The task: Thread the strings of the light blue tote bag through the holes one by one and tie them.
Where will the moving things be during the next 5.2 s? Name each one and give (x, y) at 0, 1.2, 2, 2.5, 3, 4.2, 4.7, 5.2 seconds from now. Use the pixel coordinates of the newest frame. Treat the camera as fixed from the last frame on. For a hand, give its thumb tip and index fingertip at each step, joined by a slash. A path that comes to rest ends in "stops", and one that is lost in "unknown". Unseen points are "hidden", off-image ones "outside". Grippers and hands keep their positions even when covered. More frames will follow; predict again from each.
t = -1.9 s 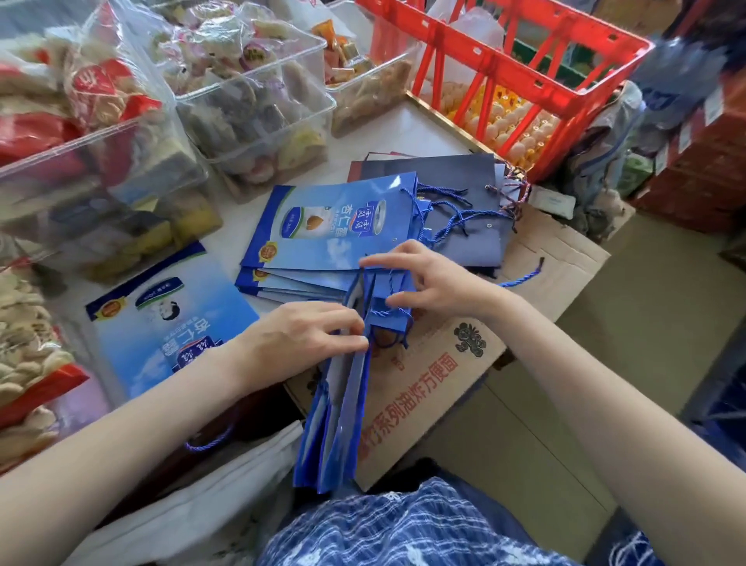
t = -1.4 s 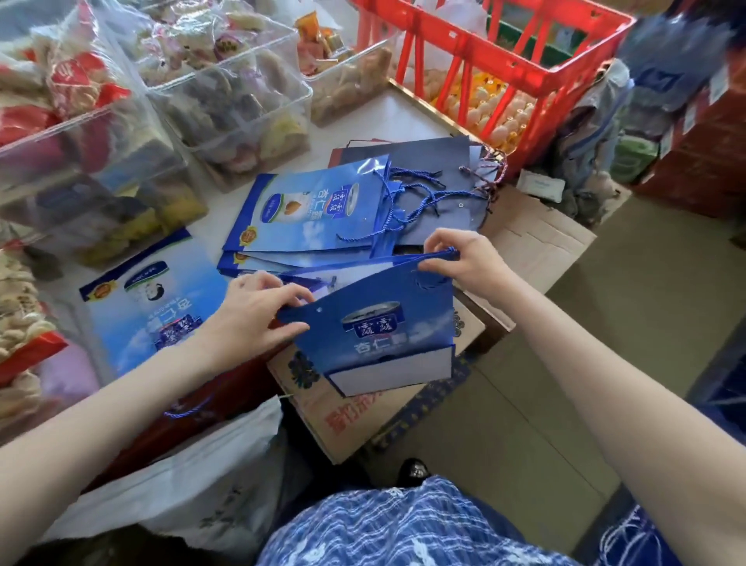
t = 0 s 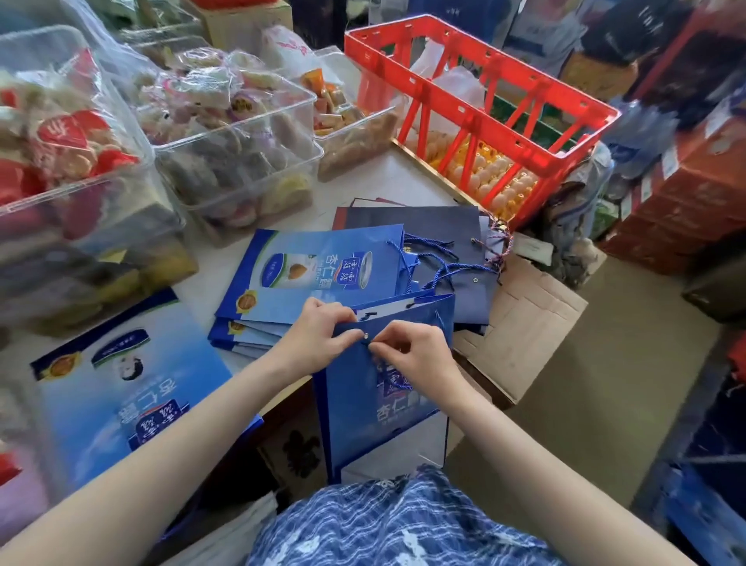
light blue paper tote bag with string handles: (385, 391) (363, 399) (385, 396) (373, 408) (362, 421) (417, 424) (396, 417) (369, 421)
left hand: (364, 324)/(359, 326) (377, 333)/(372, 334) (367, 368)/(364, 349) (353, 386)/(347, 378) (326, 382)/(322, 374) (413, 371)/(419, 368) (441, 373)/(430, 375) (402, 356)/(399, 351)
right hand: (370, 345)/(373, 347) (364, 367)/(388, 358) (361, 362)/(361, 362) (354, 379)/(361, 384) (400, 345)/(406, 353) (463, 400)/(468, 402) (428, 379)/(428, 381) (415, 338)/(417, 335)

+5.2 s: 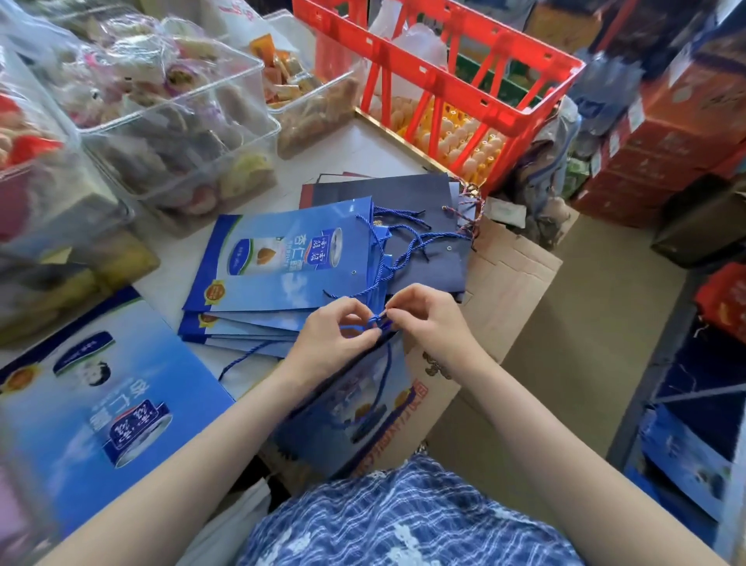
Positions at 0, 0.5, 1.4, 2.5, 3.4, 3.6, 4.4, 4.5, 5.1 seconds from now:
light blue paper tote bag with string handles: (347, 399) (347, 404) (349, 401) (357, 398) (388, 409) (397, 407) (369, 387) (366, 383) (356, 380)
left hand: (376, 331)/(371, 326) (375, 323)/(378, 321) (380, 321)/(379, 319) (375, 325)/(358, 343) (358, 323)/(364, 319) (355, 327)/(356, 323) (345, 327)/(345, 316) (340, 324)/(344, 319) (332, 321)/(338, 323)
right hand: (387, 311)/(388, 308) (383, 315)/(381, 311) (390, 320)/(383, 319) (380, 307)/(377, 285) (402, 342)/(397, 302) (397, 340)/(391, 299) (435, 360)/(428, 355) (428, 351)/(420, 354) (421, 354)/(433, 345)

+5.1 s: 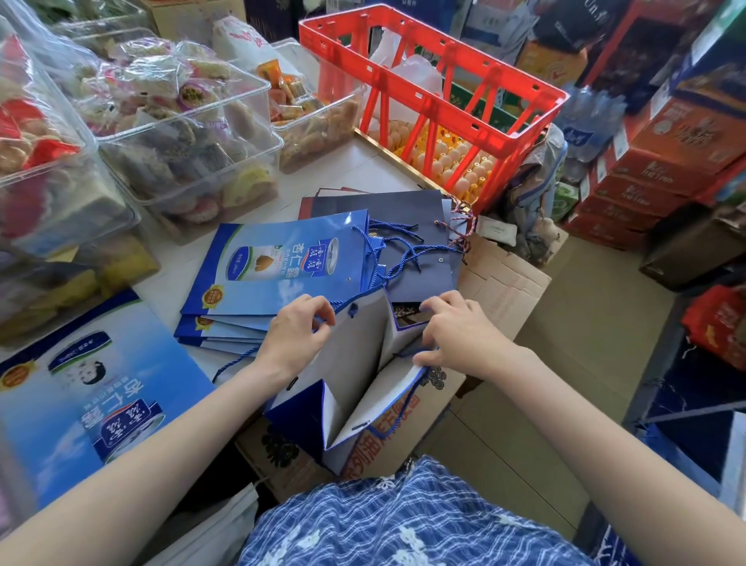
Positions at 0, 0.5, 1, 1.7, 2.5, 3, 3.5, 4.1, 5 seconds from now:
light blue paper tote bag with string handles: (347, 379) (348, 385) (359, 387) (448, 394) (374, 369) (351, 373) (346, 380) (364, 359) (357, 359)
left hand: (326, 322)/(332, 324) (350, 317)/(356, 314) (381, 326)/(380, 329) (442, 344)/(445, 349) (350, 370)/(367, 347) (328, 329)/(338, 326) (333, 319)/(327, 351) (325, 309)/(321, 315) (322, 310)/(317, 305)
right hand: (410, 356)/(423, 348) (388, 328)/(394, 330) (381, 329)/(380, 321) (474, 352)/(480, 350) (381, 365)/(391, 367) (353, 350)/(359, 355) (329, 335)/(327, 334) (328, 323)/(326, 321) (335, 308)/(326, 309)

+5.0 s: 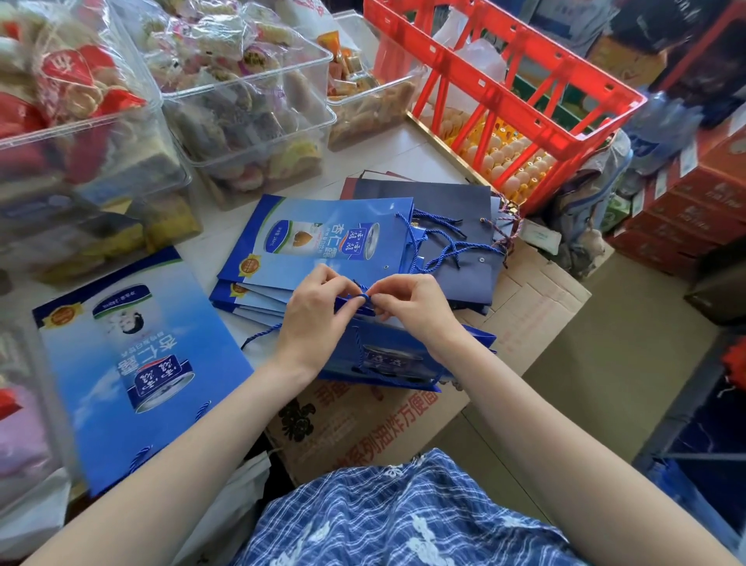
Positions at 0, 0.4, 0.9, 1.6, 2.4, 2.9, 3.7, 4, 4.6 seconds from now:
light blue paper tote bag with string handles: (390, 350) (386, 351) (391, 349) (407, 343) (407, 342) (384, 341) (405, 364) (396, 363) (386, 357)
left hand: (362, 296)/(357, 290) (361, 286)/(356, 287) (370, 298)/(370, 295) (390, 300)/(384, 317) (331, 258)/(334, 266) (353, 327)/(315, 313) (363, 299)/(352, 302) (339, 312)/(328, 318) (399, 331)/(396, 334)
right hand: (375, 295)/(365, 295) (376, 295)/(367, 292) (380, 291)/(370, 289) (383, 298)/(383, 279) (371, 366)/(381, 286) (351, 336)/(364, 275) (373, 350)/(365, 348) (427, 312)/(423, 305) (425, 332)/(418, 321)

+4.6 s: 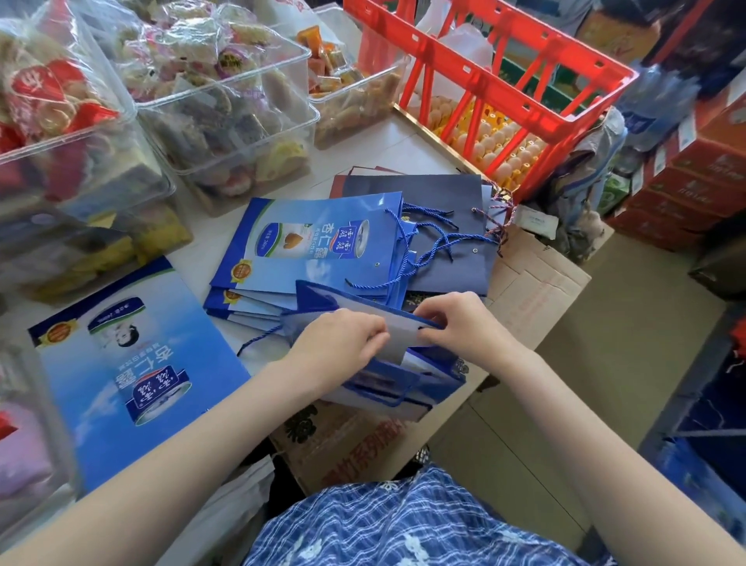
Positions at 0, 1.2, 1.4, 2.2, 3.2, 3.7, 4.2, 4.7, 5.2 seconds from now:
light blue paper tote bag with string handles: (379, 356) (373, 346) (360, 361) (364, 357) (371, 351) (368, 362) (363, 357) (355, 357) (357, 365)
left hand: (390, 329)/(387, 332) (402, 326)/(415, 317) (407, 307)/(419, 317) (407, 292)/(402, 298) (403, 303)/(396, 301) (406, 308)/(404, 309) (406, 308)/(405, 306) (397, 302)/(396, 304) (404, 311)/(403, 311)
right hand: (417, 328)/(410, 318) (421, 297)/(422, 295) (409, 315)/(413, 315) (417, 301)/(422, 310) (413, 305)/(407, 297) (416, 311)/(406, 306) (413, 306)/(404, 304) (404, 303)/(395, 298) (399, 323)/(400, 305)

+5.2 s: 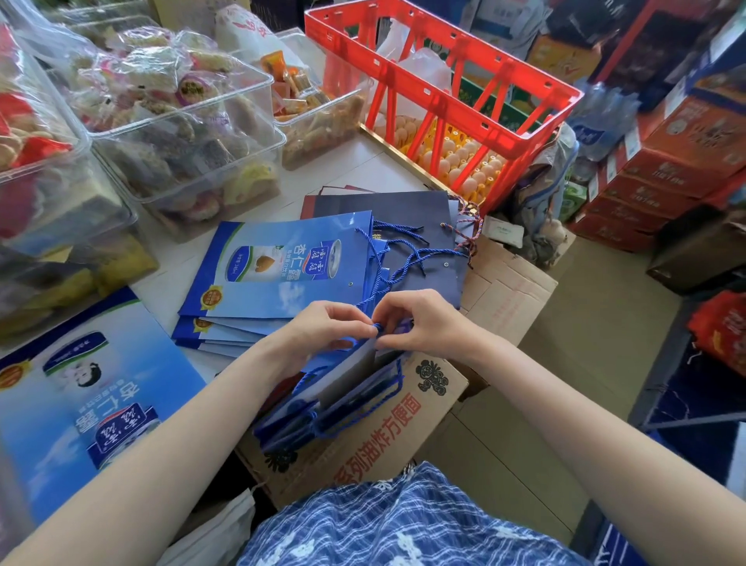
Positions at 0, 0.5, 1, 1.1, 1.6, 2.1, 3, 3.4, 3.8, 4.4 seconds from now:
light blue paper tote bag with string handles: (332, 391) (329, 387) (360, 380) (366, 383) (371, 376) (374, 385) (450, 384) (396, 426) (386, 423) (379, 374)
left hand: (377, 332)/(376, 333) (373, 333)/(389, 334) (380, 302)/(373, 322) (374, 296)/(369, 316) (320, 284)/(322, 301) (387, 329)/(387, 298) (417, 345)/(394, 356) (383, 394)/(364, 406) (350, 358)/(350, 360) (338, 320)/(344, 329)
right hand: (373, 344)/(372, 326) (380, 327)/(374, 314) (395, 324)/(393, 298) (395, 333)/(397, 287) (431, 326)/(426, 310) (409, 320)/(404, 308) (428, 319)/(433, 314) (372, 380)/(381, 372) (369, 364)/(373, 362) (359, 330)/(363, 326)

